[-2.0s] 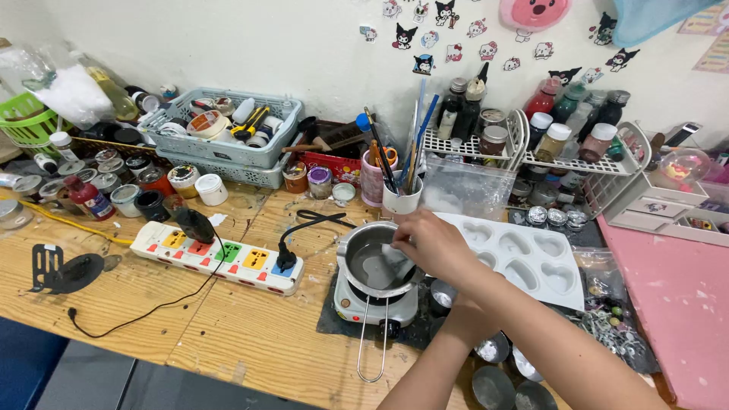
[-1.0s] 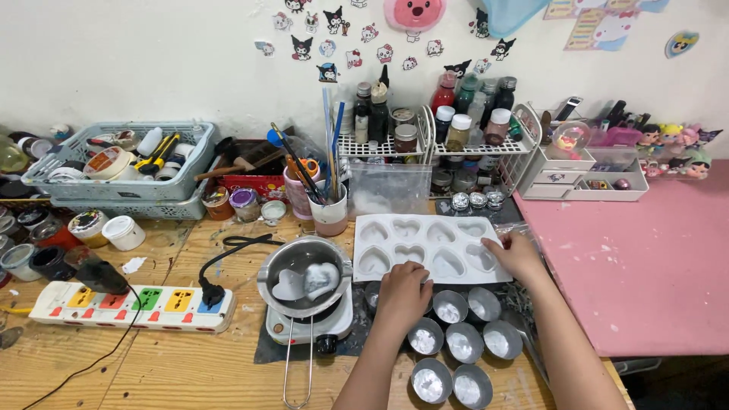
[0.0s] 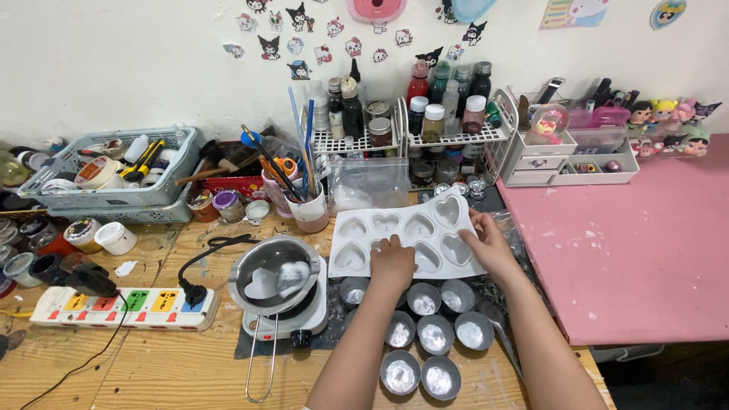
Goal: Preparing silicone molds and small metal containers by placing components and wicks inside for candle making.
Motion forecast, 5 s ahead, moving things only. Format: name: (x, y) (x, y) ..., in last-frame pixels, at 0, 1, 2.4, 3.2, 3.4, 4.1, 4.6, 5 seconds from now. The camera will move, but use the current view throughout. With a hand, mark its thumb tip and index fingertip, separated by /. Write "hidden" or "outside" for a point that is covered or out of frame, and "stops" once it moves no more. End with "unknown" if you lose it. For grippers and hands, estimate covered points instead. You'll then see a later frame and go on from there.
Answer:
translucent white wax heart: hidden hidden hidden hidden hidden (446, 221) (429, 215) (428, 231)
left hand: (414, 270)/(407, 261) (262, 270)/(262, 266) (445, 244)/(444, 215) (446, 241)/(442, 204) (446, 242)/(443, 203) (440, 233)/(440, 224) (416, 217)/(415, 222) (412, 230)/(408, 228)
right hand: (460, 231)/(468, 227) (456, 228)/(463, 222) (459, 223)/(465, 205) (464, 217)/(460, 208) (467, 216)/(460, 211) (461, 220)/(459, 204) (470, 226)/(478, 213) (470, 229)/(478, 218)

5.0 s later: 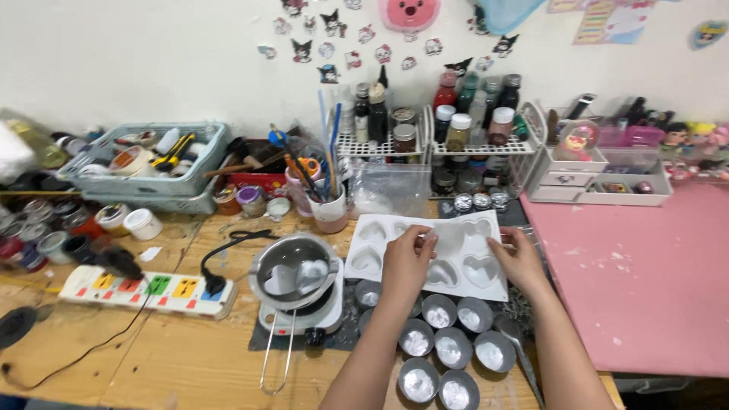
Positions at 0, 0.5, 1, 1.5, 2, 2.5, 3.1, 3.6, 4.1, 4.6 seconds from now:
white silicone heart mold: (427, 253) (422, 252) (423, 253) (423, 251) (433, 249) (449, 248) (442, 251) (454, 250) stops
translucent white wax heart: (448, 239) (288, 263) (286, 276) stops
left hand: (433, 237)/(428, 234) (265, 259)/(264, 252) (263, 274)/(269, 264) (407, 283)/(405, 276) (396, 271)/(400, 261) (386, 265)/(371, 248) (385, 259)/(378, 257) (387, 254)/(384, 253) stops
right hand: (489, 241)/(498, 231) (480, 240)/(490, 231) (480, 243)/(491, 233) (479, 253)/(485, 215) (490, 249)/(497, 218) (510, 244)/(518, 223) (475, 247)/(481, 224) (408, 281)/(417, 240) (404, 285)/(411, 238) (421, 269)/(413, 248)

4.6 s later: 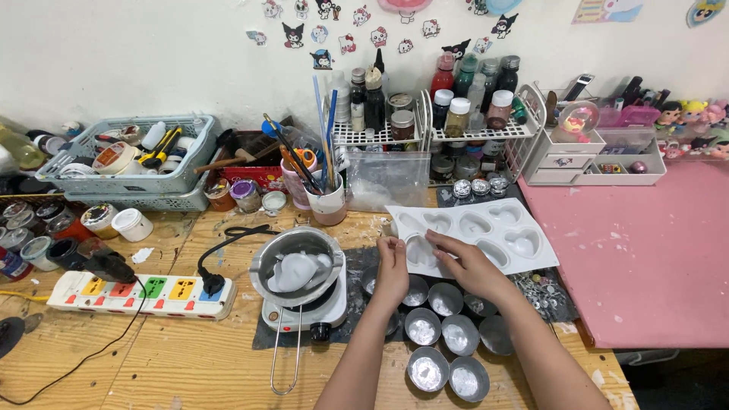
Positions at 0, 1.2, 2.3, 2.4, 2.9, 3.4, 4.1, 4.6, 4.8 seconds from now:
translucent white wax heart: (420, 252) (429, 248) (314, 261) stops
left hand: (400, 242)/(398, 243) (402, 246)/(394, 241) (407, 252)/(392, 236) (408, 255)/(392, 232) (414, 251)/(396, 236) (403, 241)/(387, 231) (438, 243)/(446, 243) (438, 239)/(443, 239) (432, 238)/(439, 238)
right hand: (435, 257)/(426, 235) (443, 246)/(441, 244) (310, 251)/(312, 245) (316, 250)/(317, 242) (461, 249)/(465, 235) (457, 273)/(451, 261) (458, 263)/(455, 251) (452, 260)/(458, 246) (458, 264)/(453, 237)

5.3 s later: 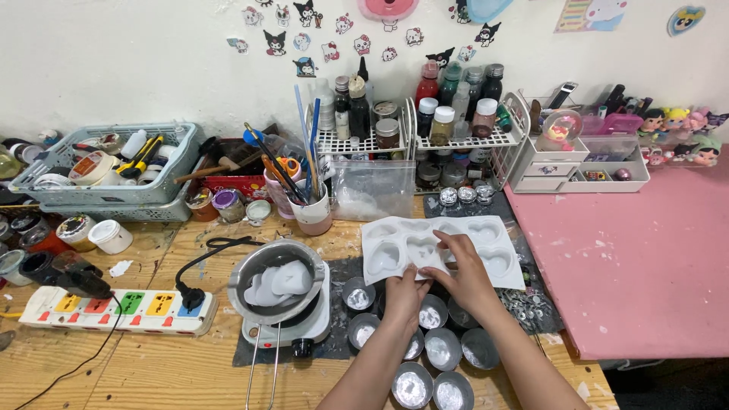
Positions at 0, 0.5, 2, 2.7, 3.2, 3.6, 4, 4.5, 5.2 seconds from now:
white silicone heart mold: (440, 248) (443, 250) (441, 249) (445, 252) (449, 252) (449, 251) (447, 251) (446, 249) (460, 253)
translucent white wax heart: (423, 252) (424, 254) (423, 253) (423, 260) (426, 264) (421, 261) (426, 254) (448, 232) (331, 265)
left hand: (411, 265)/(420, 262) (412, 269)/(416, 261) (412, 266)/(412, 256) (413, 278)/(404, 261) (416, 279)/(408, 263) (416, 278)/(414, 267) (416, 275)/(416, 267) (407, 269)/(416, 265) (416, 266)/(414, 262)
right hand: (425, 272)/(434, 233) (429, 276)/(438, 242) (445, 285)/(433, 267) (438, 278)/(435, 263) (429, 262)/(432, 256) (424, 271)/(423, 261) (443, 245)/(442, 243) (468, 229)/(461, 231) (353, 260)/(348, 254)

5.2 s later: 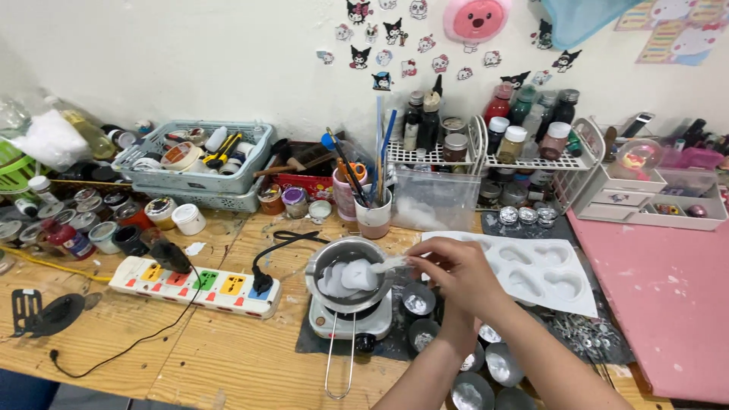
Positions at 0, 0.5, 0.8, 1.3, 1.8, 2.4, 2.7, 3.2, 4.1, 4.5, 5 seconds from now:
white silicone heart mold: (513, 269) (509, 264) (495, 260) (498, 265) (507, 256) (515, 250) (525, 237) (556, 237) (571, 205) (533, 228) (507, 238)
translucent white wax heart: (390, 264) (354, 281) stops
left hand: (465, 276)/(461, 273) (463, 276)/(473, 267) (461, 275)/(467, 270) (479, 284)/(490, 287) (479, 283)/(475, 271) (438, 266)/(432, 244) (447, 249)/(451, 232) (494, 235)/(509, 225) (505, 272)/(455, 226) (463, 259)/(460, 245) (432, 262)/(427, 239)
right hand: (416, 260)/(410, 254) (383, 278)/(379, 271) (488, 252)/(487, 244) (565, 278)/(592, 280) (584, 254)/(589, 247) (601, 246)/(601, 242) (614, 249)/(619, 244) (585, 261)/(616, 245) (616, 199)/(633, 181) (575, 242)/(598, 223) (594, 252)/(586, 243)

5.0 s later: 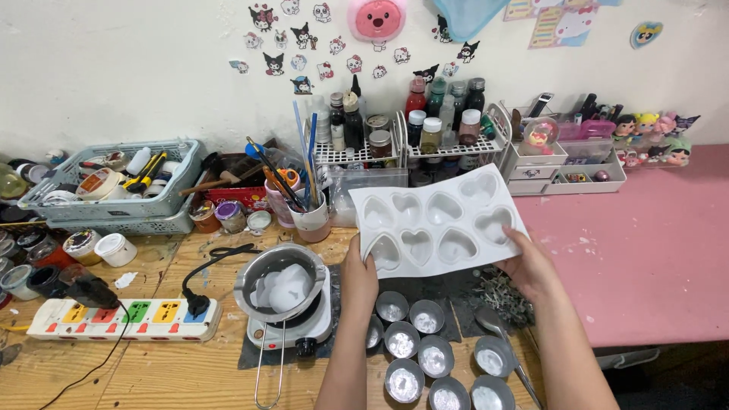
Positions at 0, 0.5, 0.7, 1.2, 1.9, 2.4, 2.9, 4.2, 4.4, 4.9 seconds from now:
white silicone heart mold: (436, 225) (417, 249) (419, 251) (412, 248) (427, 241) (421, 244) (413, 243) (407, 249) stops
thin translucent wax heart: hidden hidden hidden hidden hidden hidden (468, 245) (452, 253) stops
left hand: (370, 257)/(363, 235) (380, 260)/(356, 241) (397, 264)/(386, 248) (458, 274)/(455, 239) (431, 284)/(434, 252) (430, 288)/(421, 267) (462, 266)/(458, 228) (442, 260)/(452, 242) (438, 256)/(449, 244) (441, 252)/(439, 236)
right hand: (511, 228)/(507, 221) (470, 257)/(485, 247) (472, 261)/(493, 249) (483, 251)/(486, 254) (502, 242)/(506, 246) (491, 245)/(495, 248) (489, 244)/(492, 244) (478, 247)/(480, 244) (480, 251)/(483, 246) (466, 256)/(464, 253)

